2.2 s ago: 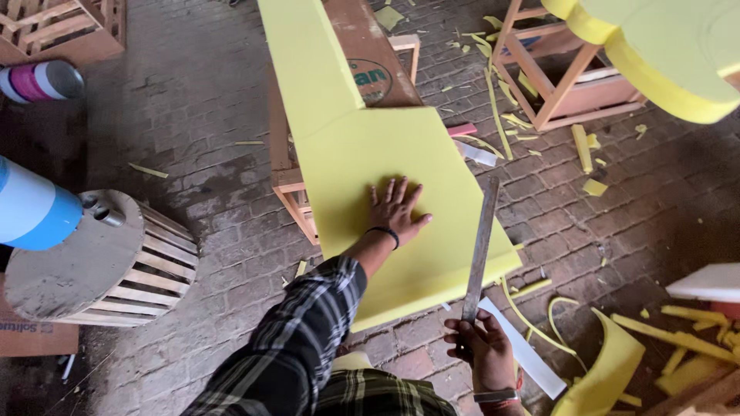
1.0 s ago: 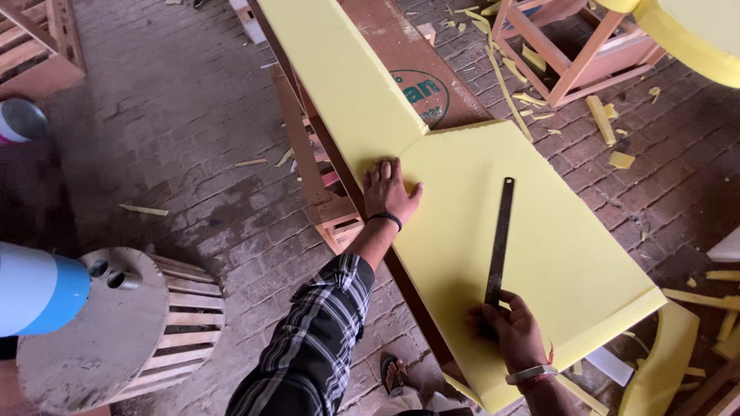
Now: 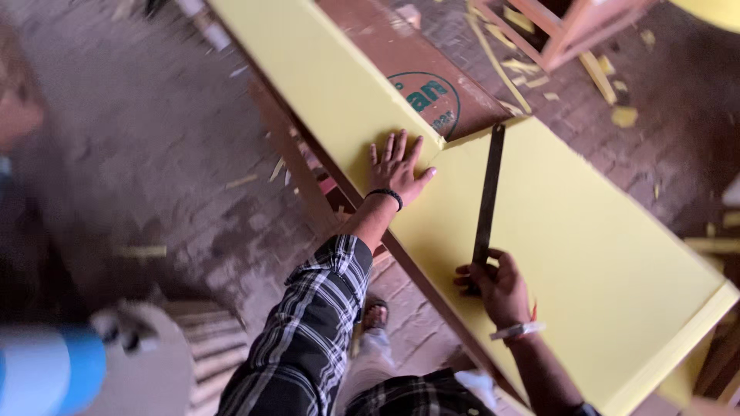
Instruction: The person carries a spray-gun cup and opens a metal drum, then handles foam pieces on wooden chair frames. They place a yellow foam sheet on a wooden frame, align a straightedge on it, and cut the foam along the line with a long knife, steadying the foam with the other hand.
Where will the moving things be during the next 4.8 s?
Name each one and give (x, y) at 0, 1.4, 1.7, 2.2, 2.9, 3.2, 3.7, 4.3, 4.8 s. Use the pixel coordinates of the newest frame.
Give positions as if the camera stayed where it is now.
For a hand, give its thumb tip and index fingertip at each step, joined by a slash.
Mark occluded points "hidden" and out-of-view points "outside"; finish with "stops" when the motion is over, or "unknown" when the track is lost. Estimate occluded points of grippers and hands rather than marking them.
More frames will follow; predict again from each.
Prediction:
long flat metal blade: (488, 202) (506, 216) (451, 197) (429, 193) (425, 197) (423, 196) (428, 197) stops
left hand: (432, 172)/(418, 134) (422, 208)/(421, 166) (419, 197)/(423, 166) (420, 198)/(432, 172) (425, 203)/(437, 173) stops
right hand: (474, 266)/(476, 255) (487, 260)/(494, 254) (425, 244)/(437, 237) (403, 229)/(397, 241) (396, 246)/(389, 246) (393, 252)/(388, 258) (459, 164)/(454, 182) (444, 185)/(443, 207) (406, 246)/(410, 265)

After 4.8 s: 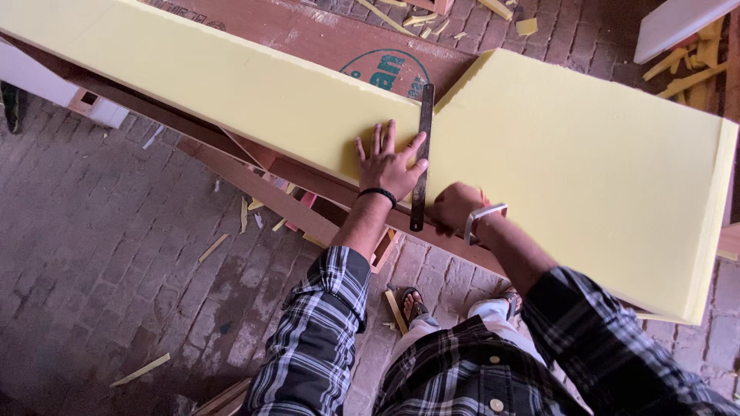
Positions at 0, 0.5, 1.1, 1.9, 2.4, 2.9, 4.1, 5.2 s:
long flat metal blade: (422, 157) (421, 155) (421, 154) (412, 164) (412, 162) (414, 159) (410, 166) (466, 143)
left hand: (425, 163)/(423, 132) (424, 163)/(421, 131) (423, 162)/(419, 130) (411, 153)/(418, 142) (412, 152)/(409, 145) (413, 153)/(411, 148) (409, 158)/(411, 153) (405, 184)/(384, 144)
right hand: (424, 212)/(435, 228) (419, 214)/(414, 226) (419, 214)/(409, 225) (409, 222)/(402, 230) (409, 223)/(403, 233) (408, 227)/(405, 234) (405, 239)/(402, 244) (469, 206)/(463, 210)

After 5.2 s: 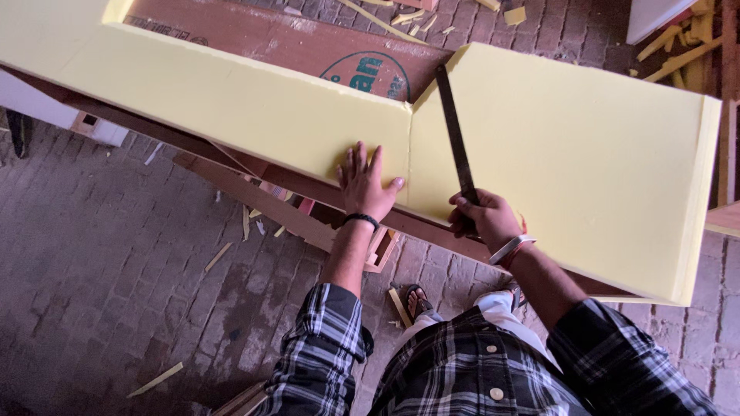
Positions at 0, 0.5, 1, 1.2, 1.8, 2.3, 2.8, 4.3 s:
long flat metal blade: (456, 139) (478, 139) (474, 140) (471, 139) (475, 142) (561, 119) outside outside
left hand: (400, 182)/(378, 145) (406, 163)/(376, 128) (404, 130)/(370, 103) (401, 126)/(380, 100) (405, 185)/(391, 137) (384, 205)/(378, 164) (622, 244)/(594, 191) (619, 42)/(590, 38)
right hand: (462, 199)/(457, 203) (474, 197)/(468, 201) (472, 199)/(465, 203) (472, 199)/(466, 203) (472, 199)/(467, 202) (535, 190)/(526, 191) outside outside

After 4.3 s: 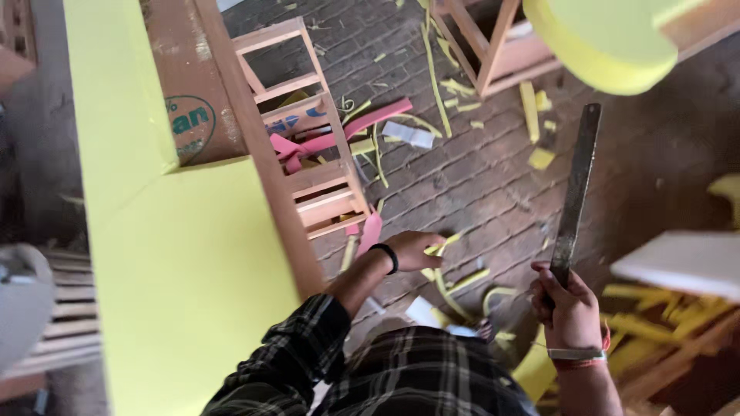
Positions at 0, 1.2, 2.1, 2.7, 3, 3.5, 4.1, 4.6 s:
long flat metal blade: (576, 199) (374, 45) (330, 115) (299, 153) (254, 168) (246, 183) (249, 191) (251, 201)
left hand: (444, 264)/(445, 239) (426, 180)/(405, 184) (385, 239)/(363, 240) (276, 259)/(247, 262) (241, 228)/(200, 233) (248, 239)/(204, 240) (247, 232)/(203, 234) (251, 256)/(209, 249)
right hand: (543, 272)/(535, 266) (439, 103)/(428, 109) (399, 149)/(393, 153) (353, 193)/(347, 195) (296, 208)/(296, 212) (276, 223)/(276, 229) (280, 236)/(282, 243) (282, 251)/(284, 257)

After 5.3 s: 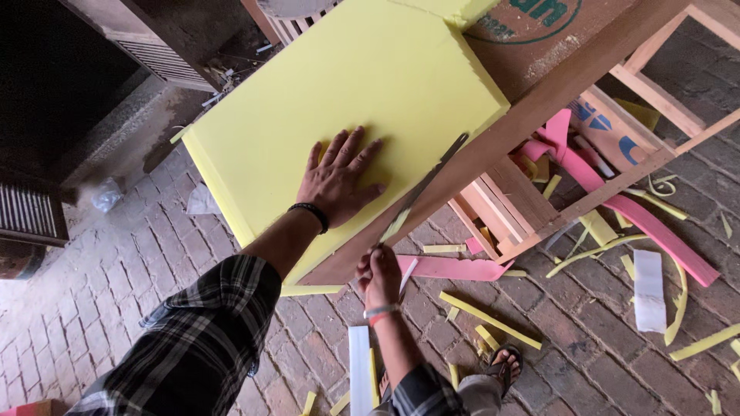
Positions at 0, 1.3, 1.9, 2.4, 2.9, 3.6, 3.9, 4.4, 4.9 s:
long flat metal blade: (421, 190) (410, 193) (386, 221) (386, 193) (373, 181) (334, 252) (304, 293) (311, 188) (257, 229)
left hand: (382, 189)/(377, 141) (338, 216)/(338, 177) (325, 228)/(323, 187) (293, 258)/(281, 225) (285, 272)/(269, 237) (302, 299)/(332, 293) (305, 289)/(325, 281) (357, 277)/(337, 272) (314, 262)/(311, 253)
right hand: (383, 243)/(375, 248) (365, 251)/(361, 257) (359, 262)/(355, 267) (365, 255)/(362, 258) (402, 226)/(399, 222) (365, 218)/(359, 212) (374, 244)/(358, 241) (389, 159)/(382, 153) (329, 189)/(314, 182)

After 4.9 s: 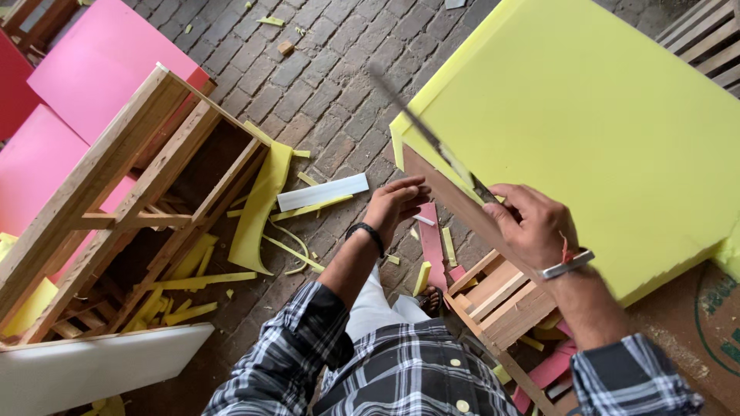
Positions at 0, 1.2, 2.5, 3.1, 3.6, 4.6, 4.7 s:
long flat metal blade: (437, 142) (418, 141) (440, 164) (494, 223) (459, 175) (447, 182) (449, 184)
left hand: (416, 187)/(423, 178) (419, 174)/(420, 155) (424, 188)/(427, 171) (428, 184)/(429, 174) (414, 184)/(419, 176) (404, 188)/(409, 181) (406, 189)/(411, 182)
right hand: (488, 203)/(493, 188) (471, 183)/(472, 172) (496, 215)/(499, 209) (552, 279)/(556, 272) (520, 195)/(521, 192) (492, 183)/(482, 182) (498, 191)/(490, 188)

